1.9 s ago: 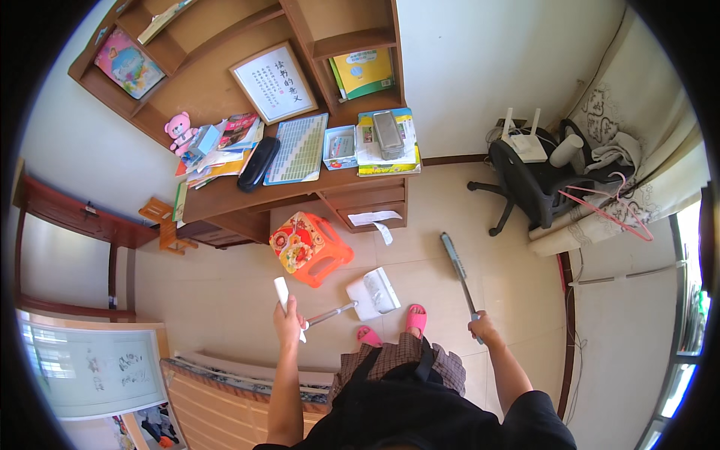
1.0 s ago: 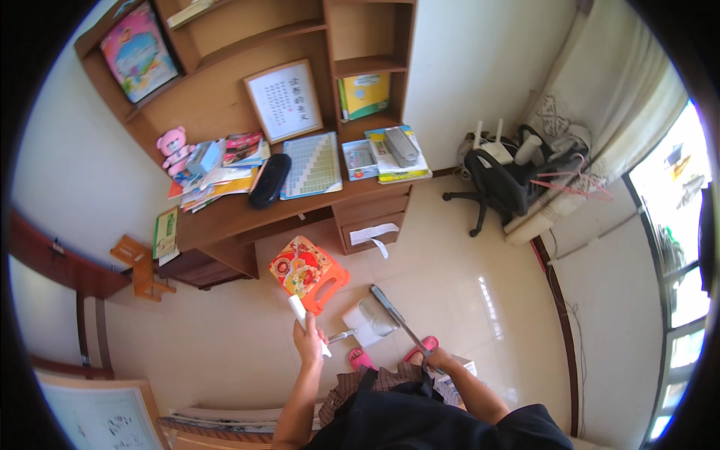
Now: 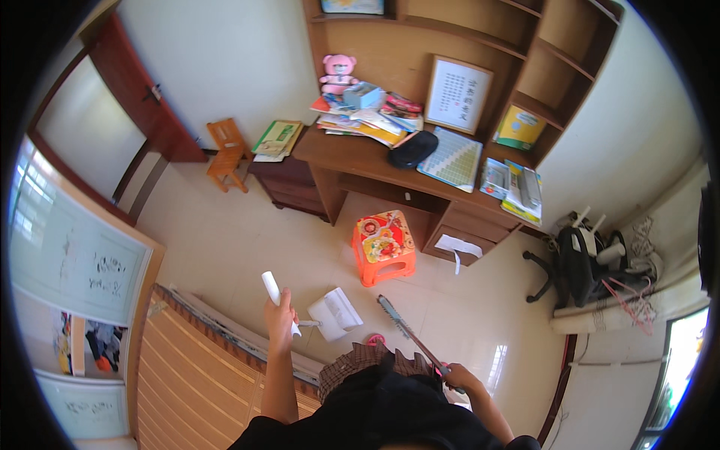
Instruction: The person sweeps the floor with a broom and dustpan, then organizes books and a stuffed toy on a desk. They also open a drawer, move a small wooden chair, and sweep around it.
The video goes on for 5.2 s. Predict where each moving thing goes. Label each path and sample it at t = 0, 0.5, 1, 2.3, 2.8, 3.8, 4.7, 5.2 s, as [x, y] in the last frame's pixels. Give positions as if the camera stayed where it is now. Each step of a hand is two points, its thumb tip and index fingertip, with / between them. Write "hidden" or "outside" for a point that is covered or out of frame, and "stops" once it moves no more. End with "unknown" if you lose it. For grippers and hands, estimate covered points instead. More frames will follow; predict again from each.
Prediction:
blue-gray broom: [412, 335] [347, 272] [359, 238] [461, 317] [488, 326] [514, 342] [564, 317] [555, 298]
white long-handled dustpan: [332, 315] [308, 314] [303, 314] [353, 303] [395, 305] [449, 315] [495, 313] [487, 314]
orange plastic stool: [384, 246] [384, 246] [381, 247] [455, 302] [487, 315] [512, 299] [542, 271] [537, 255]
left hand: [285, 289]/[287, 301] [261, 301]/[266, 310] [270, 305]/[274, 313] [300, 272]/[299, 279] [349, 269]/[345, 276] [421, 278]/[413, 283] [469, 280]/[463, 286] [449, 296]/[444, 302]
right hand: [442, 378]/[443, 378] [385, 300]/[386, 304] [388, 255]/[384, 257] [507, 354]/[511, 359] [508, 381]/[505, 369] [525, 391]/[526, 376] [577, 348]/[574, 341] [566, 319]/[564, 315]

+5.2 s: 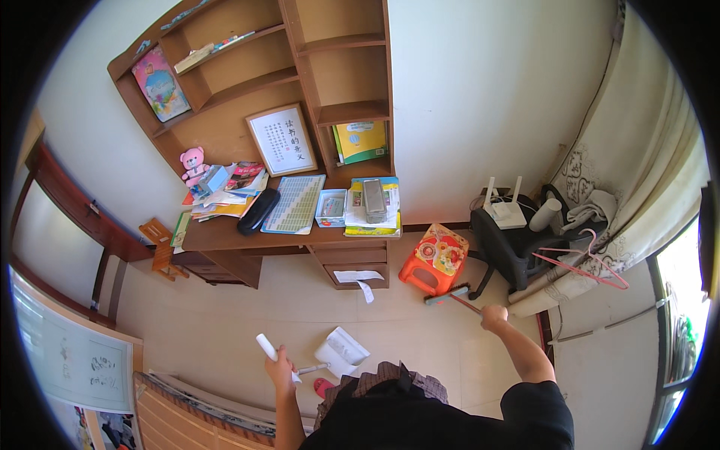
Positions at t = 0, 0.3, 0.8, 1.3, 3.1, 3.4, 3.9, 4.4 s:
blue-gray broom: [465, 303] [445, 290] [430, 297] [413, 285] [300, 329] [278, 303] [276, 283] [274, 317]
white long-handled dustpan: [339, 354] [340, 358] [339, 357] [337, 357] [283, 354] [281, 350] stops
orange plastic stool: [435, 260] [425, 246] [421, 246] [419, 244] [414, 262] stops
small white scrap: [297, 245] [297, 245] [297, 245] [297, 245] [297, 245] [297, 245] [292, 277] [287, 313]
left hand: [281, 346]/[282, 352] [272, 358]/[274, 363] [272, 363]/[273, 368] [274, 364]/[275, 368] [200, 347]/[205, 352] [200, 348]/[206, 354] [203, 360]/[209, 366] [197, 355]/[202, 360]
right hand: [486, 322]/[485, 317] [477, 321]/[475, 315] [464, 321]/[463, 316] [448, 304]/[446, 300] [334, 375]/[336, 359] [325, 352]/[321, 335] [311, 323]/[308, 308] [325, 360]/[324, 342]

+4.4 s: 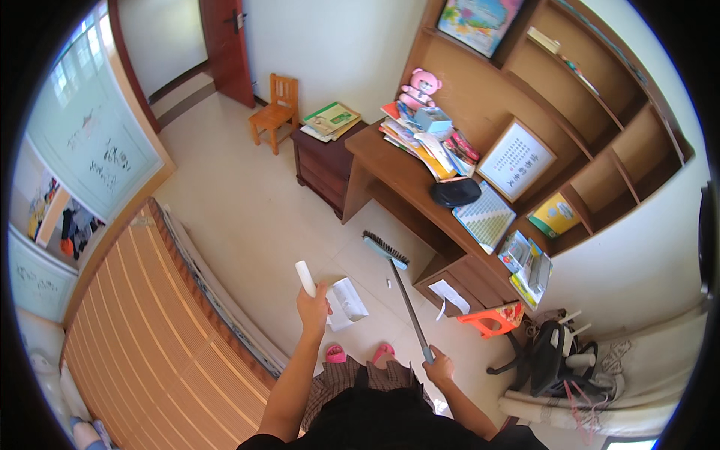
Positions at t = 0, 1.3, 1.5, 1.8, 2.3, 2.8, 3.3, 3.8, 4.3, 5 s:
blue-gray broom: [403, 290] [402, 287] [397, 292] [396, 292] [389, 293] [392, 290] [388, 298] [406, 266] [419, 266] [403, 246]
left hand: [323, 283]/[322, 291] [348, 273]/[346, 277] [340, 274]/[326, 272] [378, 291]/[363, 273] [396, 322]/[396, 331] [402, 315]/[401, 325] [409, 321]/[411, 329] [403, 298]/[391, 276] [348, 270]/[324, 251] [339, 268]/[319, 258]
right hand: [426, 363]/[433, 347] [416, 345]/[421, 335] [408, 348]/[413, 343] [399, 352]/[402, 356] [393, 364]/[395, 366] [401, 353]/[398, 358] [416, 351]/[414, 359] [426, 325]/[431, 328] [424, 300]/[424, 309] [406, 271]/[407, 285]

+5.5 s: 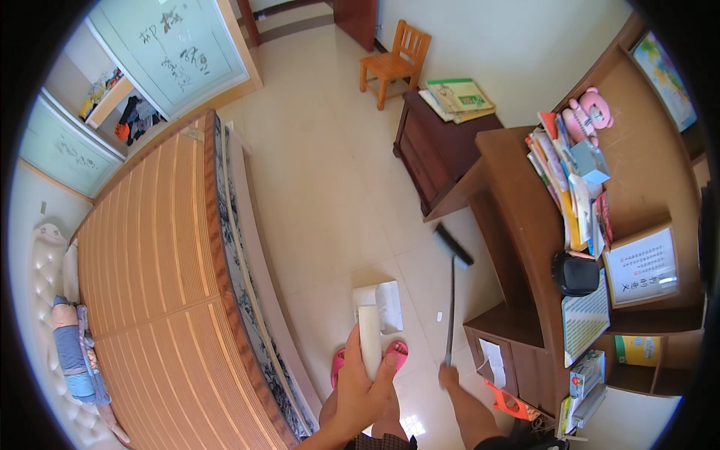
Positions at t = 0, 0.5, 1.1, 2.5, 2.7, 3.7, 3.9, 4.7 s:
blue-gray broom: [452, 292] [456, 333] [449, 294] [435, 314] [461, 312] [419, 279] [422, 298] [405, 333]
white long-handled dustpan: [376, 310] [381, 312] [384, 265] [398, 247] [397, 248] [385, 231] [380, 220] [380, 209]
left hand: [386, 356]/[365, 325] [388, 334]/[379, 313] [396, 251]/[387, 235] [432, 161]/[429, 155] [443, 157]/[439, 151] [409, 102]/[412, 99] [414, 98]/[420, 94] [420, 101]/[421, 97]
right hand: [443, 361]/[443, 372] [447, 408]/[440, 421] [435, 345]/[433, 355] [383, 370]/[398, 364] [411, 376]/[424, 368] [344, 320]/[367, 319] [345, 325]/[366, 328] [358, 353]/[373, 355]

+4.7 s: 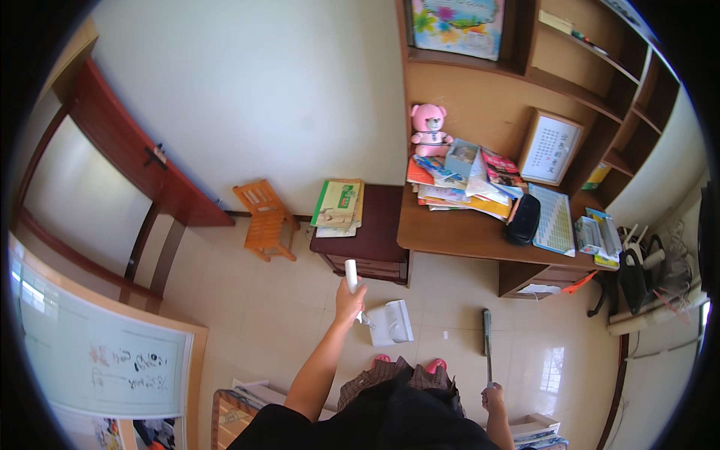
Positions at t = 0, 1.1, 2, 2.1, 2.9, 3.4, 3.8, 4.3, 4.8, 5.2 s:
blue-gray broom: [488, 358] [477, 354] [478, 355] [478, 355] [478, 356] [477, 357] [508, 354] [506, 349] [415, 352] [421, 342]
white long-handled dustpan: [388, 323] [376, 325] [377, 328] [377, 328] [380, 327] [382, 327] [407, 324] [414, 318] [386, 323] [370, 324]
right hand: [484, 393]/[490, 384] [472, 388]/[472, 386] [469, 388]/[472, 384] [469, 387]/[472, 385] [468, 389]/[472, 386] [468, 387]/[469, 386] [489, 396]/[500, 387] [488, 378]/[493, 375] [400, 396]/[411, 389] [409, 397]/[421, 386]

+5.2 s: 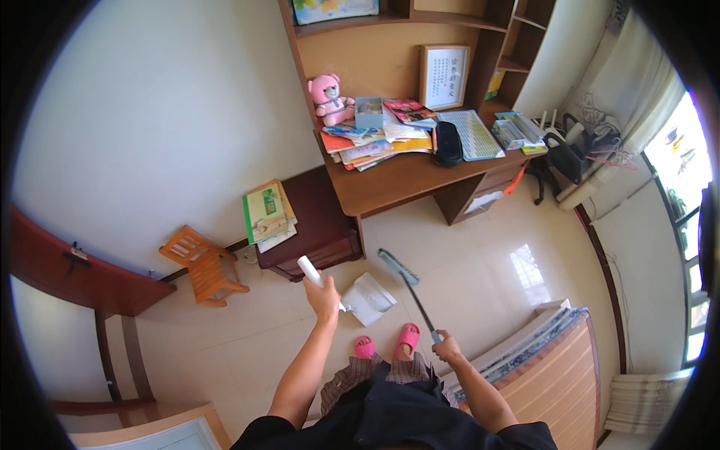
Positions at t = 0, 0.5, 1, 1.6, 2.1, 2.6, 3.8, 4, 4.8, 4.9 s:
blue-gray broom: [414, 295] [405, 292] [426, 299] [514, 299] [420, 328] [447, 338] [388, 342] [394, 336] [379, 313] [379, 307]
white long-handled dustpan: [366, 300] [363, 294] [378, 294] [385, 287] [363, 297] [360, 309] [328, 320] [329, 319] [305, 322] [298, 324]
left hand: [328, 276]/[319, 273] [307, 283]/[300, 279] [310, 278]/[301, 274] [293, 274]/[289, 274] [314, 261]/[308, 260] [281, 274]/[277, 273] [302, 280]/[296, 277] [290, 281]/[285, 279] [251, 314]/[247, 314] [256, 310]/[252, 310]
right hand: [435, 347]/[438, 333] [407, 336]/[417, 323] [448, 358]/[450, 342] [500, 325]/[505, 320] [403, 378]/[417, 371] [437, 391]/[448, 380] [381, 383]/[393, 371] [391, 375]/[402, 361] [403, 364]/[404, 348] [412, 357]/[411, 339]

